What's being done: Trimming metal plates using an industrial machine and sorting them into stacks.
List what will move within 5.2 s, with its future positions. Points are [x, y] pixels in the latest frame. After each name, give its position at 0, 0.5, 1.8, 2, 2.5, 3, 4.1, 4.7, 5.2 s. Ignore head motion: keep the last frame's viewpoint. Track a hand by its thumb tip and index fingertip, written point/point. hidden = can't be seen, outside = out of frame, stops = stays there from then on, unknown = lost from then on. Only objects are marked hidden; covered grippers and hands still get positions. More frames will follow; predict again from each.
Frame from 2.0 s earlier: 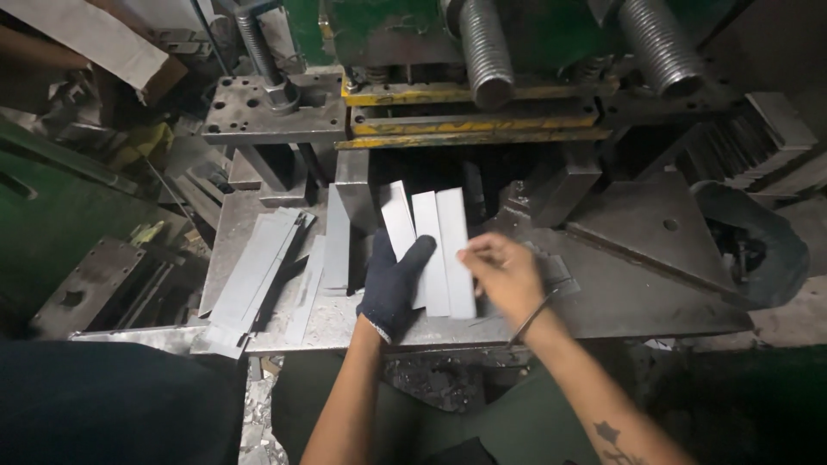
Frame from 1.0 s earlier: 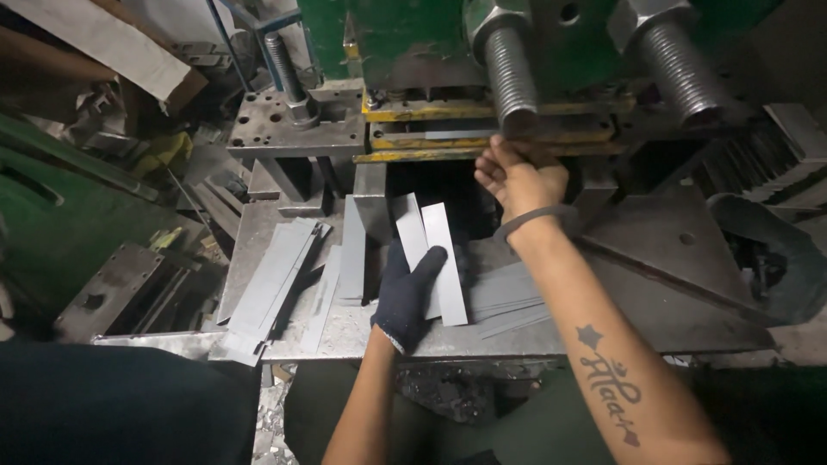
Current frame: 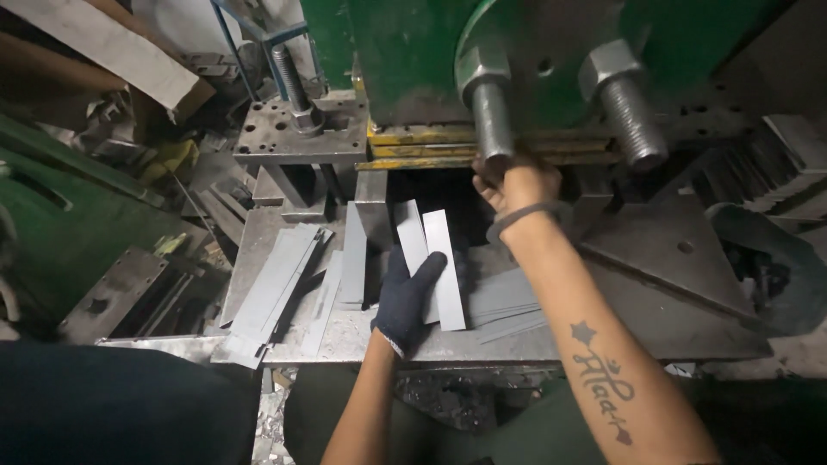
grey metal strip: [503, 213] [525, 284] hidden hidden hidden hidden hidden hidden hidden
grey metal strip: [443, 269] [438, 265] [496, 155] [478, 147] [484, 146] [486, 148] [522, 244] [520, 280] hidden
grey metal strip: hidden hidden hidden hidden hidden hidden [434, 267] [454, 275] [501, 161]
left hand: [445, 251]/[417, 239] [445, 252]/[419, 241] [434, 248]/[430, 245] [434, 248]/[428, 247] [433, 248]/[427, 246] [438, 250]/[429, 251] [435, 252]/[414, 240] [461, 255]/[427, 243] [423, 243]/[427, 241]
right hand: [507, 158]/[519, 150] [530, 292]/[533, 296] [500, 166]/[513, 168] [485, 151]/[495, 154] [499, 148]/[507, 156] [503, 151]/[513, 159] [532, 253]/[533, 256] [476, 283]/[481, 283] [508, 172]/[518, 178]

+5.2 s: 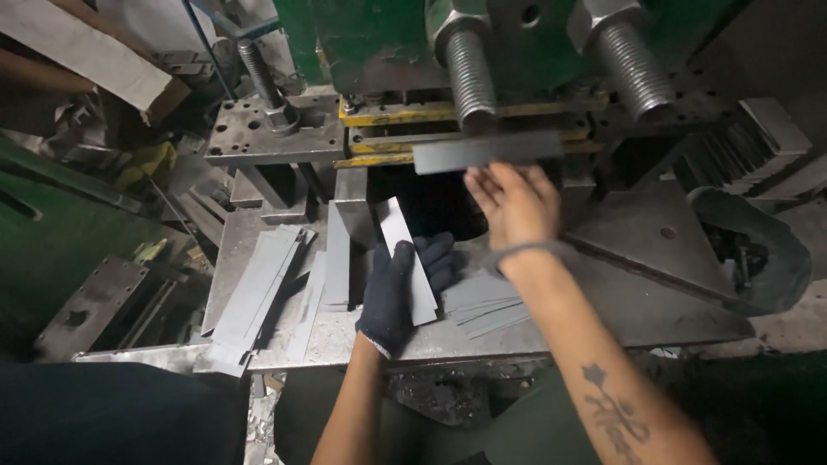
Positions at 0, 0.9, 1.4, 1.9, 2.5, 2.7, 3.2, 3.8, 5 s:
grey metal strip: [486, 151] [467, 135] [463, 136] [464, 141] [519, 277] [519, 277] hidden hidden hidden
grey metal strip: hidden hidden hidden hidden [433, 270] [438, 276] [473, 144] [464, 136] hidden
left hand: [411, 235]/[415, 233] [398, 237]/[413, 237] [432, 235]/[415, 236] [424, 247]/[418, 243] [421, 255]/[418, 246] [440, 257]/[416, 238] [433, 241]/[412, 231] stops
right hand: [494, 162]/[504, 168] [479, 136]/[486, 146] [479, 142]/[488, 147] [495, 148]/[496, 147] [497, 296]/[495, 297] [450, 284]/[454, 282] [476, 148]/[492, 154] [478, 139]/[484, 144] [497, 156]/[509, 148]

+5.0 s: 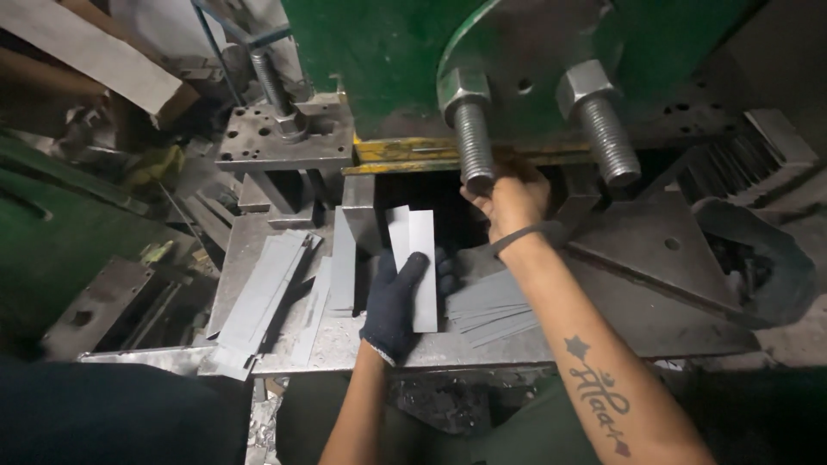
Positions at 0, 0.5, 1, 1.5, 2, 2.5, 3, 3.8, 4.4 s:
grey metal strip: hidden [515, 265] [525, 284] hidden hidden hidden hidden hidden hidden
grey metal strip: [424, 270] [422, 269] [437, 280] [487, 155] [469, 152] [466, 147] [470, 143] [490, 227] [503, 284]
left hand: [433, 254]/[413, 241] [413, 259]/[419, 252] [444, 266]/[414, 242] [404, 262]/[418, 263] [405, 260]/[417, 255] [408, 268]/[412, 251] [414, 258]/[394, 241] [409, 270]/[414, 255] [390, 254]/[415, 253]
right hand: [499, 167]/[511, 159] [520, 276]/[521, 276] [453, 291]/[456, 288] [489, 171]/[498, 164] [478, 158]/[478, 158] [487, 155]/[493, 156] [495, 152]/[501, 156] [502, 157]/[508, 153] [518, 298]/[516, 299]

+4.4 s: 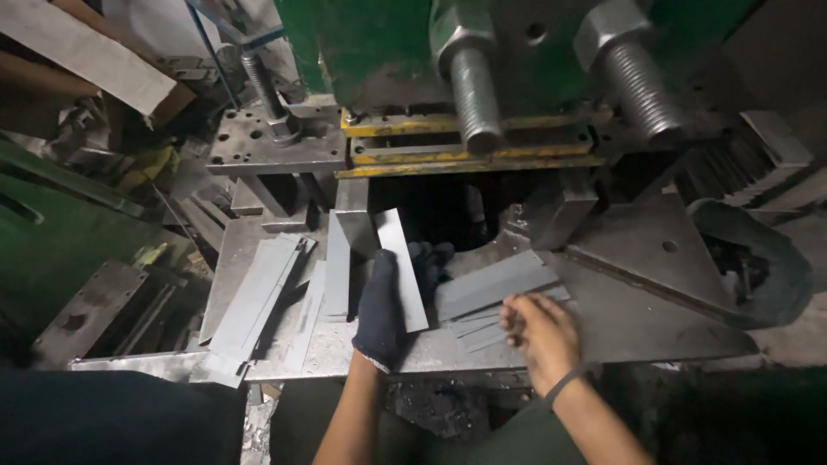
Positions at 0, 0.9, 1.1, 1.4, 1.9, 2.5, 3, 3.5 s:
grey metal strip: [403, 269] [473, 156] [460, 157] [461, 153] [463, 152] [476, 167] [488, 181] [503, 290]
left hand: [384, 257]/[409, 256] [377, 254]/[419, 240] [378, 254]/[420, 241] [379, 254]/[419, 240] [380, 253]/[421, 239] [384, 252]/[420, 241] [383, 248]/[412, 235] [445, 277]/[452, 266]
right hand: [513, 300]/[511, 300] [474, 173]/[477, 165] [476, 171]/[479, 164] [482, 167]/[485, 163] [480, 164]/[490, 163] [485, 169]/[498, 160] [494, 193]/[497, 194] [519, 342]/[512, 352]

